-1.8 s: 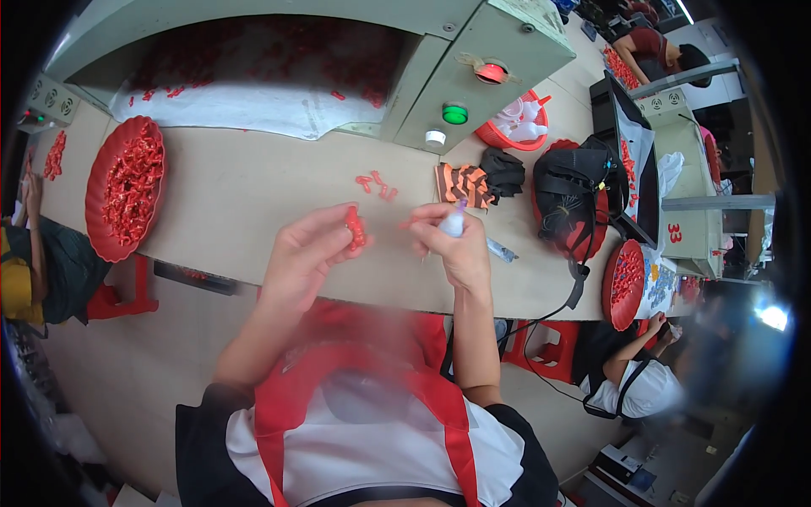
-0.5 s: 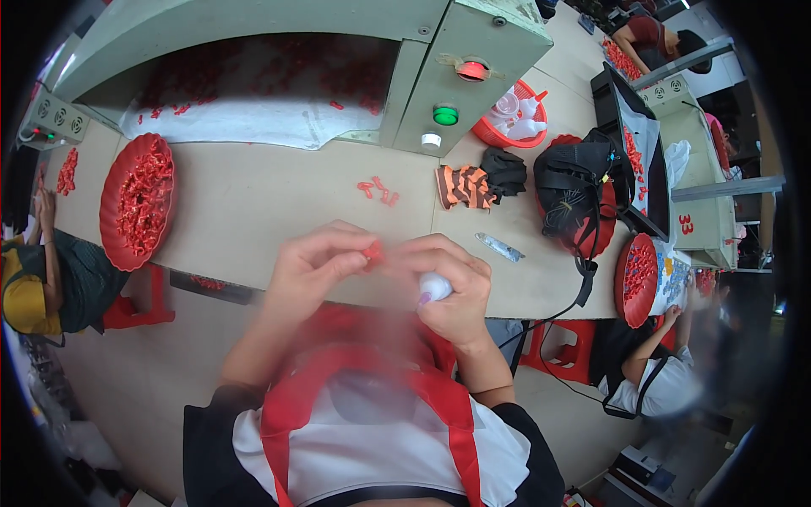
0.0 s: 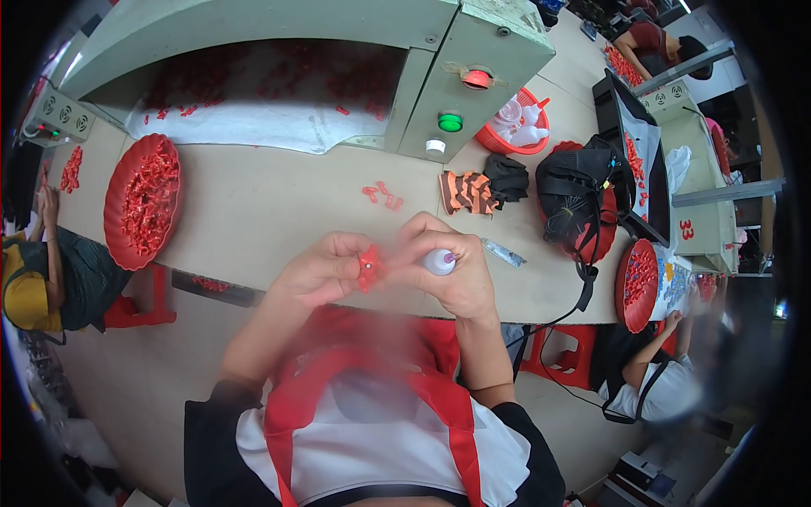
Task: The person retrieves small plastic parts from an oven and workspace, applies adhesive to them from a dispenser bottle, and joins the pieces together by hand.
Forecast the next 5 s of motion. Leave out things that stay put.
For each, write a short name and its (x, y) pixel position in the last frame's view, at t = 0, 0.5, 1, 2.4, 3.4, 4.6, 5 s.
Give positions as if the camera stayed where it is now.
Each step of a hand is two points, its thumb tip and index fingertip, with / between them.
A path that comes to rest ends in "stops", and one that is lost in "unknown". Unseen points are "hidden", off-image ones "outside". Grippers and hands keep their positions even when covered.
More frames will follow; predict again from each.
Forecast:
white glue bottle with purple nozzle: (440, 261) (445, 235) (431, 262) (224, 72) (274, 139) (394, 221) (416, 252)
red plastic toy figure body: (369, 266) (367, 249) (331, 211) (249, 232) (233, 258) (315, 222) (319, 219)
handful of small red plastic parts: hidden hidden hidden (217, 95) (272, 197) stops
small red plastic limb piece: (380, 270) (384, 243) hidden hidden hidden hidden hidden
left hand: (349, 265)/(377, 255) (349, 246)/(373, 235) (336, 229)/(328, 203) (255, 237)/(248, 226) (236, 266)/(232, 250) (324, 235)/(303, 210) (325, 239)/(311, 209)
right hand: (392, 280)/(396, 264) (414, 249)/(428, 210) (410, 267)/(434, 229) (222, 87)/(228, 88) (275, 151)/(279, 142) (379, 237)/(394, 203) (393, 269)/(412, 220)

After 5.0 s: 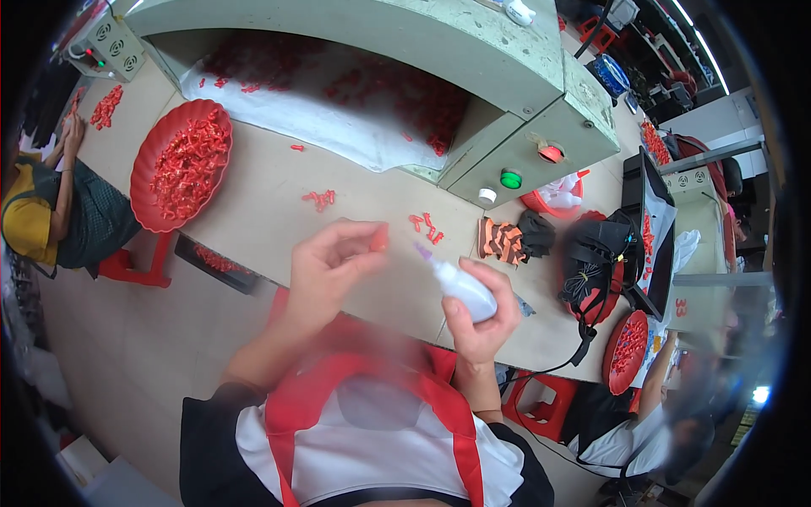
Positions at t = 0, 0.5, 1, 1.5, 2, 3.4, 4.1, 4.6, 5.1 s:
white glue bottle with purple nozzle: (464, 290) (436, 318) (434, 315) (433, 314) (435, 316) (420, 250) (430, 249) (427, 242) (416, 249)
red plastic toy figure body: (379, 238) (365, 242) (361, 238) (363, 240) (361, 241) (349, 231) (359, 236) (361, 237) (359, 247)
left hand: (379, 258)/(374, 227) (366, 262)/(364, 230) (363, 258)/(360, 227) (363, 259)/(362, 230) (362, 262)/(361, 231) (351, 248)/(344, 217) (361, 249)/(356, 218) (364, 256)/(361, 221) (359, 272)/(361, 229)
right hand: (440, 300)/(466, 261) (418, 317)/(432, 287) (412, 311)/(424, 285) (414, 313)/(424, 284) (416, 313)/(425, 284) (371, 248)/(376, 240) (384, 249)/(386, 237) (381, 259)/(392, 247) (372, 277)/(384, 263)

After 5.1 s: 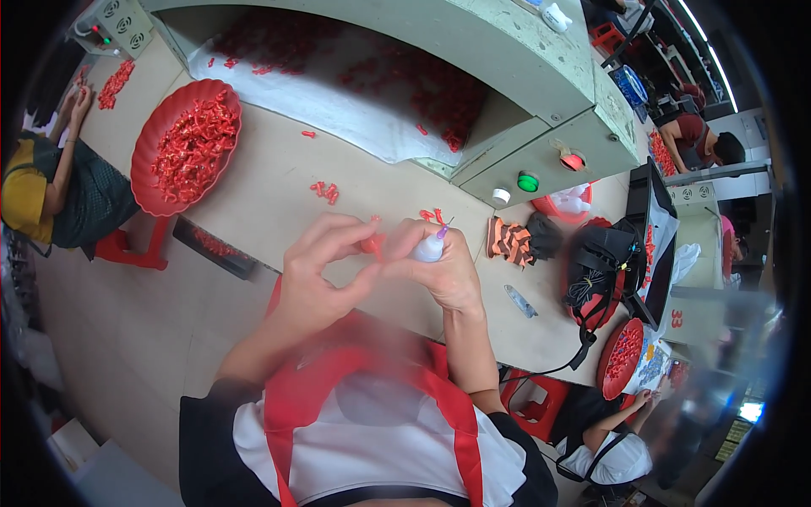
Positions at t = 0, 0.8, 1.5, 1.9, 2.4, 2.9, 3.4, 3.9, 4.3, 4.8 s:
white glue bottle with purple nozzle: (431, 247) (429, 263) (484, 257) (514, 265) (432, 278) (497, 260) (546, 278) (537, 276) (529, 267) (511, 249)
red plastic toy figure body: (373, 242) (376, 240) (379, 247) (394, 250) (396, 259) (398, 268) (390, 246) (387, 244) (389, 235) hidden
orange and black striped cloth: (511, 241) (511, 241) (511, 241) (465, 230) (378, 248) (438, 233) (537, 233) stops
left hand: (370, 267)/(376, 224) (375, 263)/(383, 225) (356, 241)/(386, 233) (368, 237)/(405, 238) (381, 272)/(403, 262) (380, 260)/(408, 261) (364, 236)/(403, 237) (357, 228)/(402, 233) (348, 211)/(392, 213) (186, 139)/(170, 126)
right hand: (384, 273)/(397, 259) (386, 262)/(392, 256) (463, 247)/(470, 240) (482, 254)/(485, 247) (412, 289)/(405, 269) (463, 255)/(469, 246) (527, 255)/(538, 248) (518, 255)/(525, 250) (511, 249)/(515, 244) (494, 235)/(495, 233)

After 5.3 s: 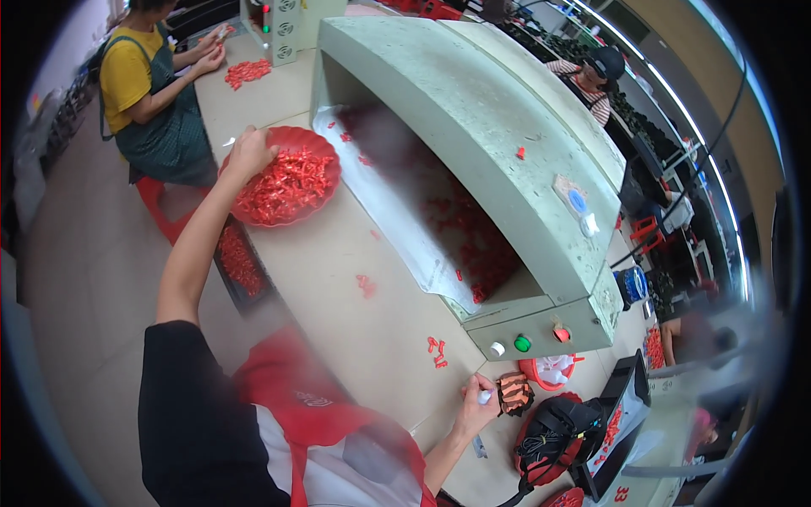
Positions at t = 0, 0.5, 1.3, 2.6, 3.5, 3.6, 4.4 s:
white glue bottle with purple nozzle: (484, 397) (472, 395) (466, 389) (499, 388) (461, 409) stops
left hand: (276, 149)/(268, 134) (287, 152)/(288, 144) (453, 197)/(451, 179) (424, 315)/(445, 317) (427, 329)/(442, 313) stops
right hand: (474, 379)/(475, 378) (465, 378)/(468, 377) (461, 373)/(465, 372) (481, 392)/(514, 378) (443, 397)/(468, 386) stops

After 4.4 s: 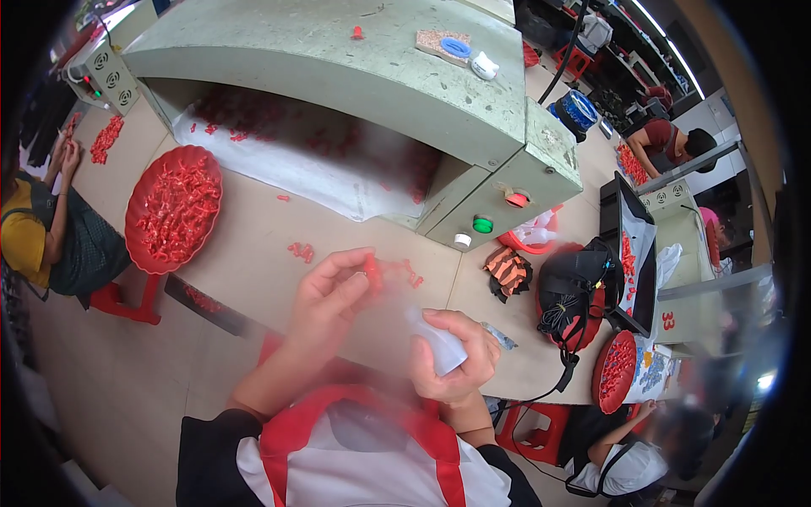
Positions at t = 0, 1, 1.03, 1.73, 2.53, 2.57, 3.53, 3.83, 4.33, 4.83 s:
white glue bottle with purple nozzle: (438, 345) (434, 343) (434, 342) (435, 343) (437, 346) (437, 346) (424, 292) (442, 289) (459, 299) (426, 325)
red plastic toy figure body: (373, 273) (371, 274) (371, 274) (369, 274) (371, 274) (372, 275) (354, 269) (364, 271) (371, 270) (375, 271)
small red plastic limb piece: hidden hidden hidden hidden hidden hidden hidden hidden (410, 278) (386, 279)
left hand: (359, 276)/(367, 251) (356, 275)/(367, 249) (356, 275)/(367, 248) (358, 277)/(366, 249) (360, 278)/(367, 255) (360, 279)/(368, 255) (339, 270)/(347, 247) (349, 271)/(358, 248) (357, 270)/(365, 247) (366, 283)/(372, 257)
right hand: (414, 335)/(432, 315) (414, 337)/(426, 315) (414, 337)/(425, 315) (415, 335)/(428, 313) (416, 337)/(430, 315) (413, 336)/(429, 315) (416, 292)/(419, 285) (421, 280)/(428, 277) (415, 290)/(418, 274) (388, 299)/(397, 289)

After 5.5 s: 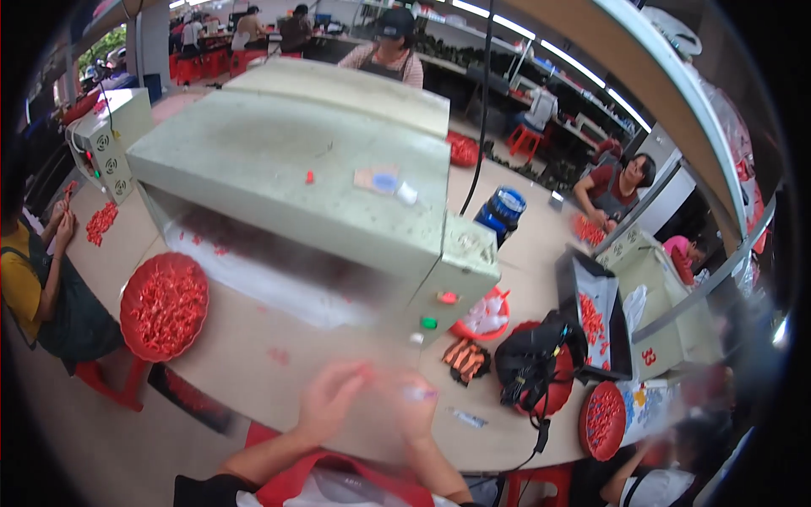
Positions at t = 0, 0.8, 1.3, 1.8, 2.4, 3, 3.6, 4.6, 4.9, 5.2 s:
red plastic toy figure body: (369, 374) (370, 393) (372, 394) (371, 394) (373, 392) (374, 394) (374, 396) (372, 395) stops
left hand: (357, 381)/(361, 367) (362, 399)/(366, 383) stops
right hand: (374, 387)/(380, 382) (383, 400)/(388, 393) (386, 401)/(390, 394) (385, 400)/(389, 393) (385, 399)/(390, 392) (385, 402)/(391, 395) (386, 403)/(391, 397) (384, 401)/(388, 396) stops

